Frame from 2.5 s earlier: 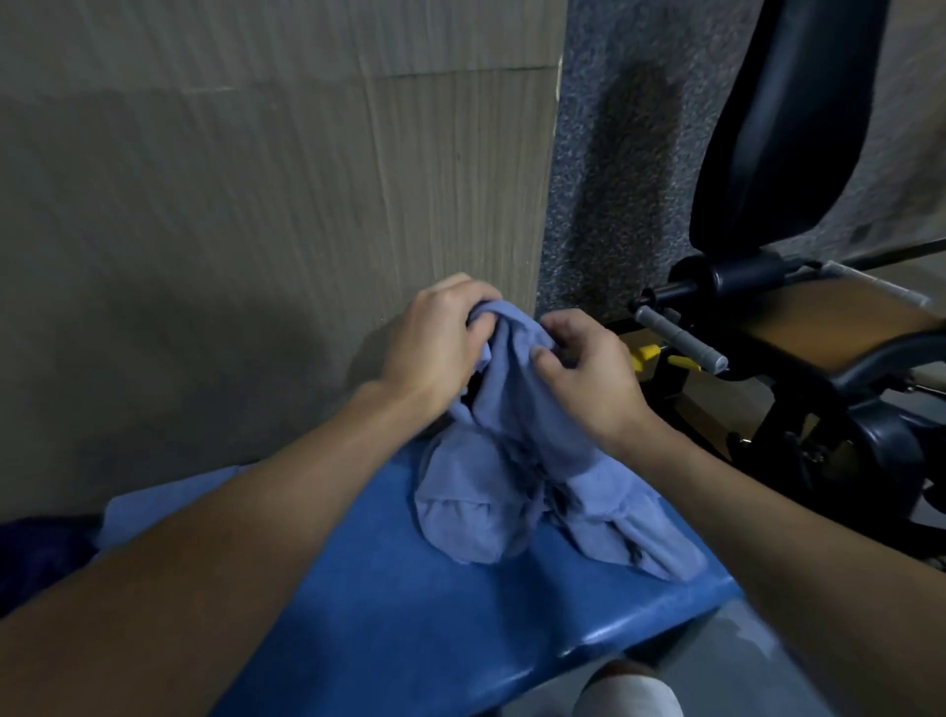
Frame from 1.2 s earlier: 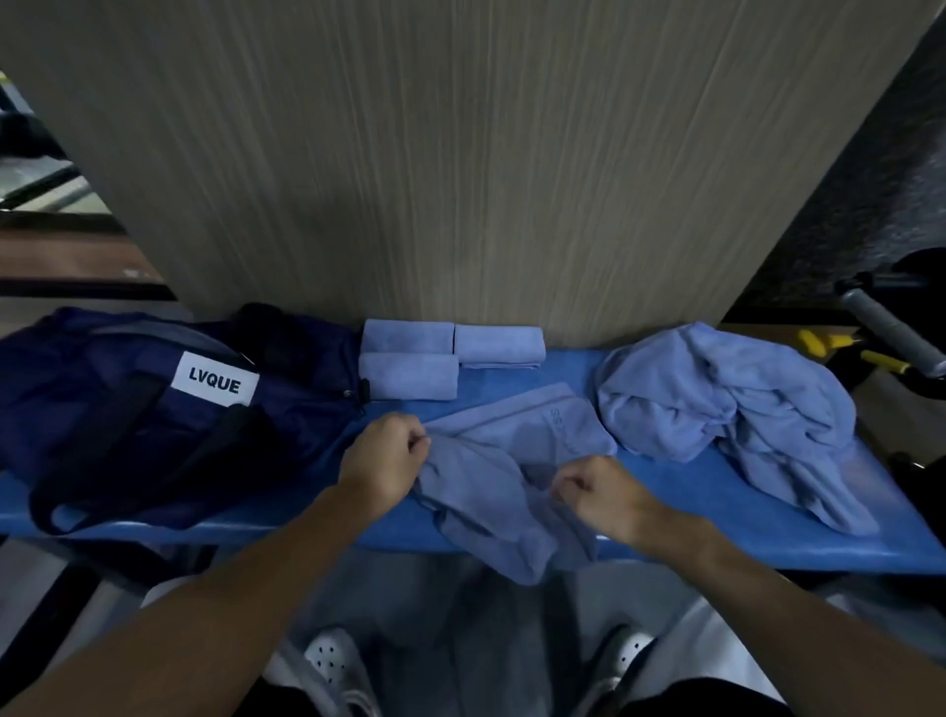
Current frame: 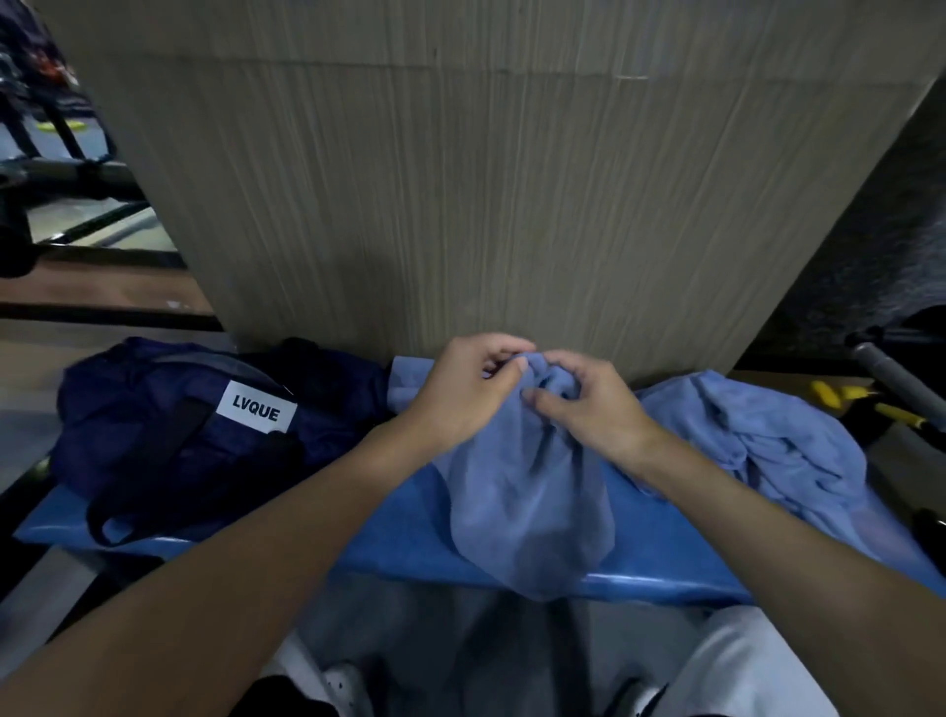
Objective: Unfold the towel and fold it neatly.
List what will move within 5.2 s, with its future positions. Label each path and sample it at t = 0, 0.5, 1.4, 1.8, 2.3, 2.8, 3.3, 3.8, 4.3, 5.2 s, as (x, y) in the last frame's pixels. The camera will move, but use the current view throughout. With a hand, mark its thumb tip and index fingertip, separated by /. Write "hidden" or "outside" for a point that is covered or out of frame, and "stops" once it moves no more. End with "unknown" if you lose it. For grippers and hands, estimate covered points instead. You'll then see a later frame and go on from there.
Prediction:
blue towel: (525, 480) (553, 458) (544, 434) (547, 418) (529, 396) (487, 449) (466, 471) (460, 457) (480, 428) (490, 434)
left hand: (516, 362)/(530, 350) (543, 376)/(523, 397) (535, 347)/(511, 359) (511, 315)/(495, 341) (418, 284)/(424, 292) (439, 319)/(445, 327) (429, 367)/(432, 375) (418, 356)/(422, 362) (428, 325)/(431, 332) (405, 286)/(413, 287)
right hand: (525, 390)/(521, 365) (547, 389)/(551, 333) (566, 337)/(581, 358) (578, 336)/(578, 321) (693, 347)/(674, 322) (621, 478)/(618, 490) (511, 485)/(527, 482) (520, 464)/(509, 472) (565, 417)/(568, 411) (599, 466)/(592, 485)

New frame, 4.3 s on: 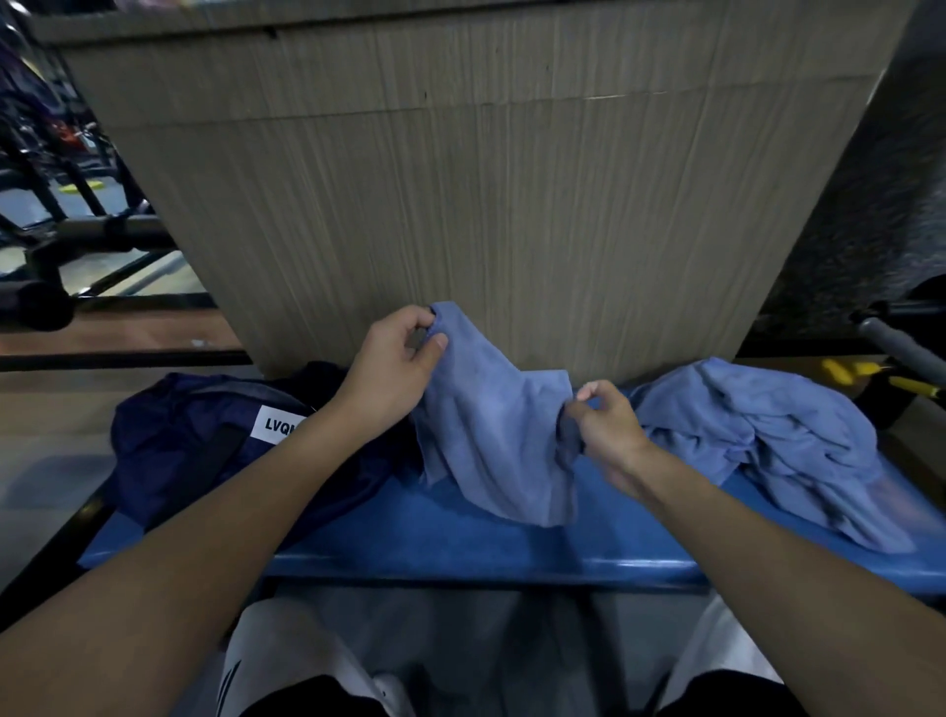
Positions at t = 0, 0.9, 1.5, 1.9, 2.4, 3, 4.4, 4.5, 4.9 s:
blue towel: (495, 426) (504, 430) (521, 397) (524, 386) (531, 372) (549, 369) (537, 524) stops
left hand: (440, 336)/(443, 342) (417, 303)/(424, 303) (399, 272)/(404, 303) (401, 271)/(410, 282) (399, 262)/(403, 261) (422, 272)/(423, 262) (458, 505)/(460, 510) (456, 488)/(458, 484) (464, 464)/(458, 461)
right hand: (574, 411)/(575, 404) (609, 454)/(605, 472) (651, 335)/(643, 335) (664, 353)/(667, 316) (690, 318)/(684, 302) (694, 276)/(698, 292) (618, 502)/(637, 528) (616, 481)/(634, 505) (617, 461)/(616, 444)

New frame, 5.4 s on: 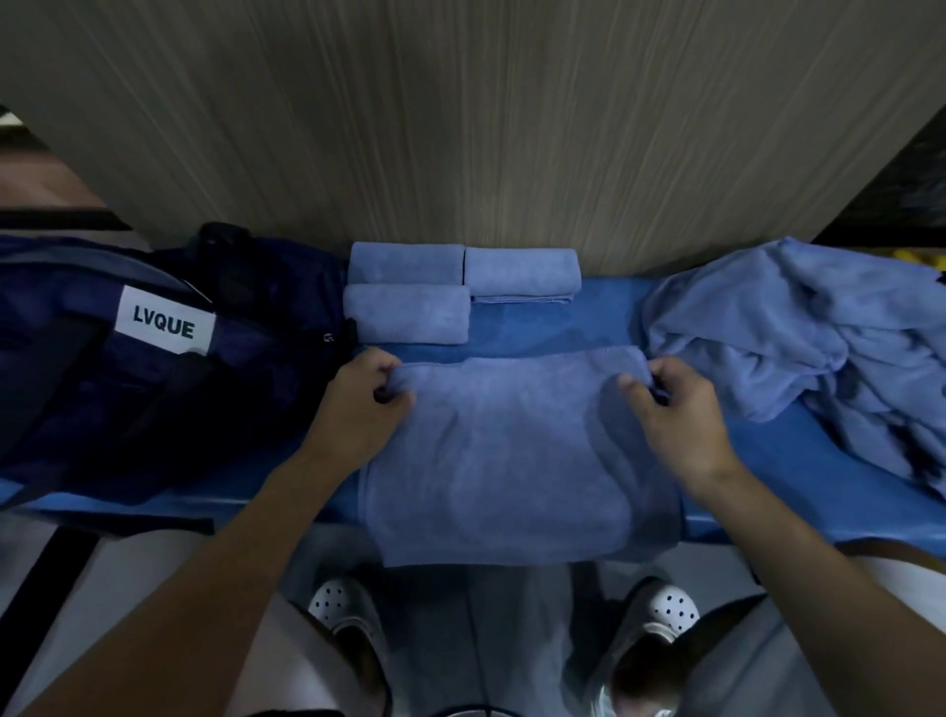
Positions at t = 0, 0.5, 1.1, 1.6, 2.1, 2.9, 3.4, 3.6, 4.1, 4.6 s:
blue towel: (517, 458) (519, 469) (521, 467) (523, 468) (526, 454) (557, 419) (572, 415) (580, 399) (640, 356) (607, 372)
left hand: (406, 394)/(400, 387) (414, 426)/(406, 428) (408, 425)/(390, 416) (405, 424)/(383, 422) (401, 355)/(393, 365) (360, 154)/(366, 156) (327, 96)/(323, 77) (302, 103)/(300, 88) (273, 109)/(262, 87) (229, 55)/(207, 17)
right hand: (626, 375)/(632, 388) (618, 393)/(637, 423) (631, 390)/(633, 394) (629, 383)/(639, 399) (680, 362)/(682, 397) (848, 371)/(824, 360) (880, 332)/(885, 354) (903, 320)/outside outside outside

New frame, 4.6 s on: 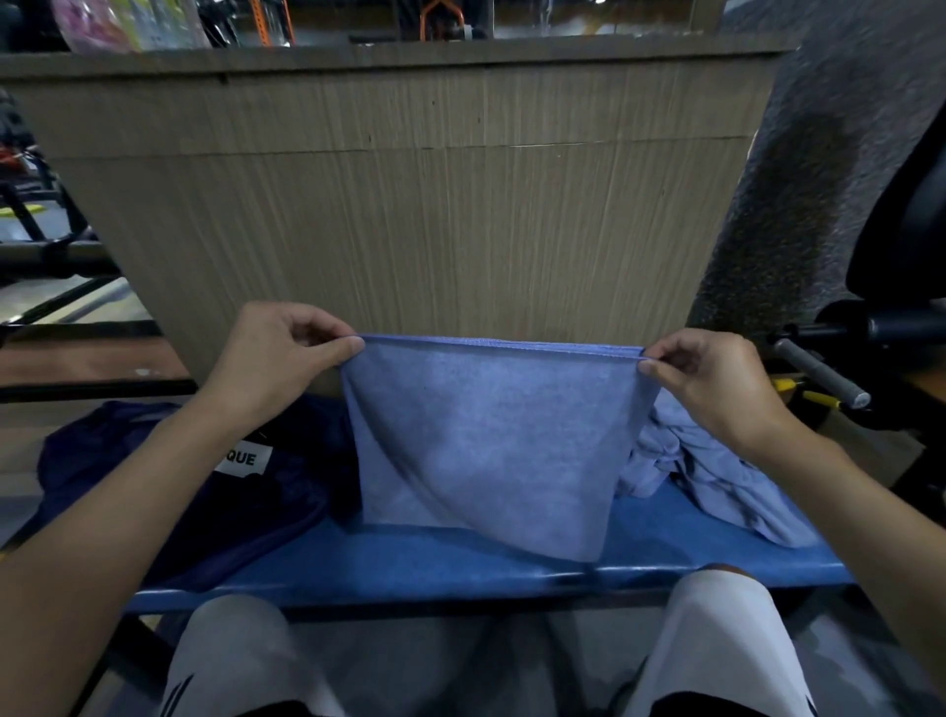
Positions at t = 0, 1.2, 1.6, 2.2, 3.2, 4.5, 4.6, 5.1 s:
blue towel: (495, 441) (464, 473) (473, 547) (471, 487) (471, 574) (463, 532) (465, 535) (470, 541)
left hand: (360, 342)/(359, 337) (359, 491)/(360, 491) (368, 582)/(363, 585) (367, 448)/(365, 458) (357, 584)/(351, 590) (406, 484)/(407, 463) (439, 500)/(443, 476) (440, 546)/(423, 498)
right hand: (640, 362)/(646, 363) (599, 487)/(593, 497) (611, 569)/(612, 578) (580, 433)/(574, 441) (607, 586)/(603, 591) (528, 487)/(530, 469) (496, 509)/(496, 488) (507, 524)/(510, 498)

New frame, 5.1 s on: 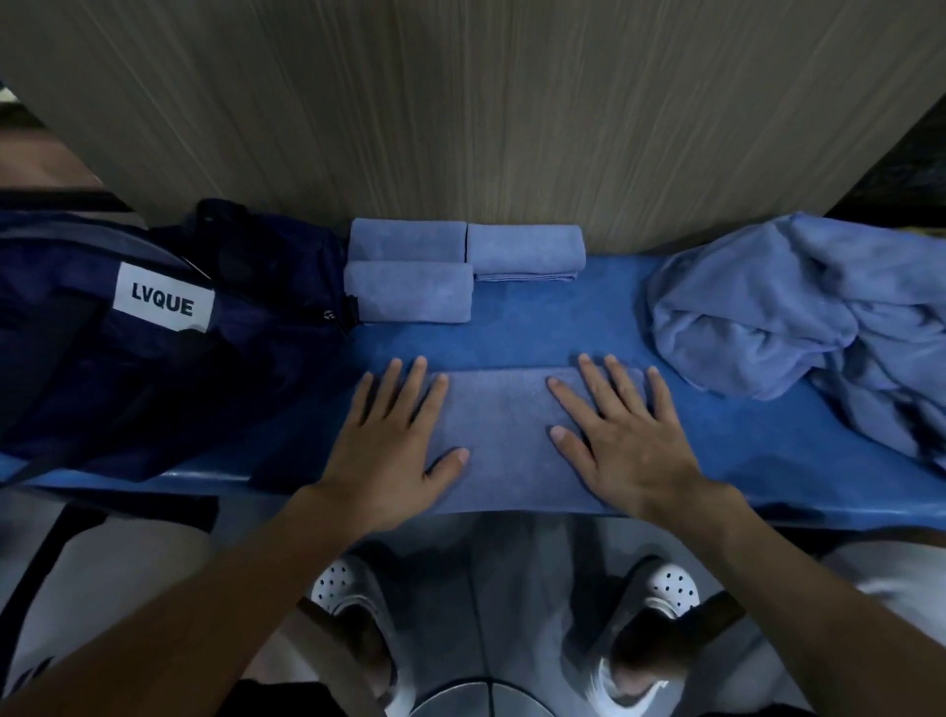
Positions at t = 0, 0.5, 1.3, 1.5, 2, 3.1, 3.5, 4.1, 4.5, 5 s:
blue towel: (503, 441) (510, 435) (527, 425) (529, 412) (530, 428) (503, 424) (527, 443) (535, 451) (556, 439) (560, 448)
left hand: (459, 447)/(438, 376) (486, 470)/(495, 411) (536, 450)/(547, 395) (547, 432)/(553, 392) (638, 346)/(600, 330) (545, 355)/(547, 318) (525, 354)/(513, 329) (542, 355)/(546, 324) (539, 349)/(547, 315) (539, 392)/(543, 363)
right hand: (558, 424)/(562, 383) (552, 413)/(544, 371) (616, 408)/(661, 426) (641, 398)/(672, 364) (607, 422)/(636, 352) (577, 441)/(609, 439) (633, 384)/(625, 355) (604, 404)/(613, 364) (615, 372)/(628, 342) (624, 379)/(629, 394)

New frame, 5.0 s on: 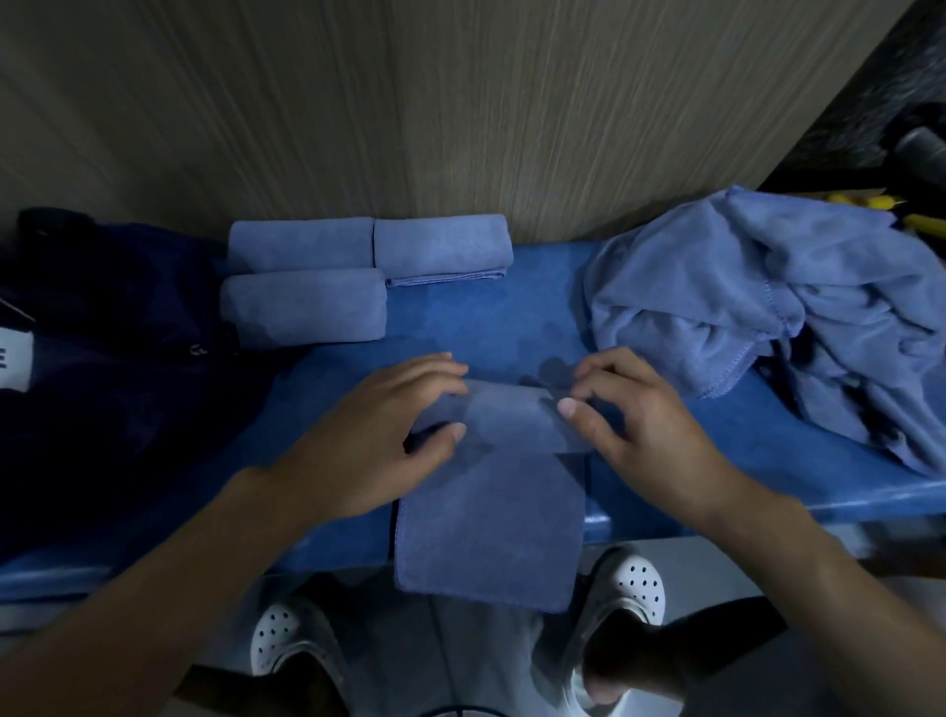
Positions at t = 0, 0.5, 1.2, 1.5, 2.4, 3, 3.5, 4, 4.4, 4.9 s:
blue towel: (494, 488) (492, 491) (489, 423) (491, 470) (495, 439) (442, 276) (432, 281) (437, 283) (502, 262) (629, 282)
crumpled blue towels: (772, 308) (772, 308) (772, 308) (772, 308) (772, 308) (772, 308) (772, 308) (772, 308) (772, 308) (744, 308)
left hand: (464, 423)/(469, 384) (467, 430)/(461, 383) (457, 395)/(461, 357) (439, 395)/(456, 384) (452, 421)/(430, 389) (424, 296)/(386, 258) (418, 310)/(404, 282) (412, 307)/(395, 282) (548, 261)/(528, 242) (752, 293)/(740, 277)
right hand: (560, 399)/(568, 413) (545, 443)/(549, 391) (532, 402)/(551, 373) (559, 396)/(549, 398) (539, 429)/(561, 394) (509, 299)/(510, 296) (507, 290)/(532, 268) (498, 289)/(516, 261) (582, 278)/(599, 263) (808, 289)/(816, 245)

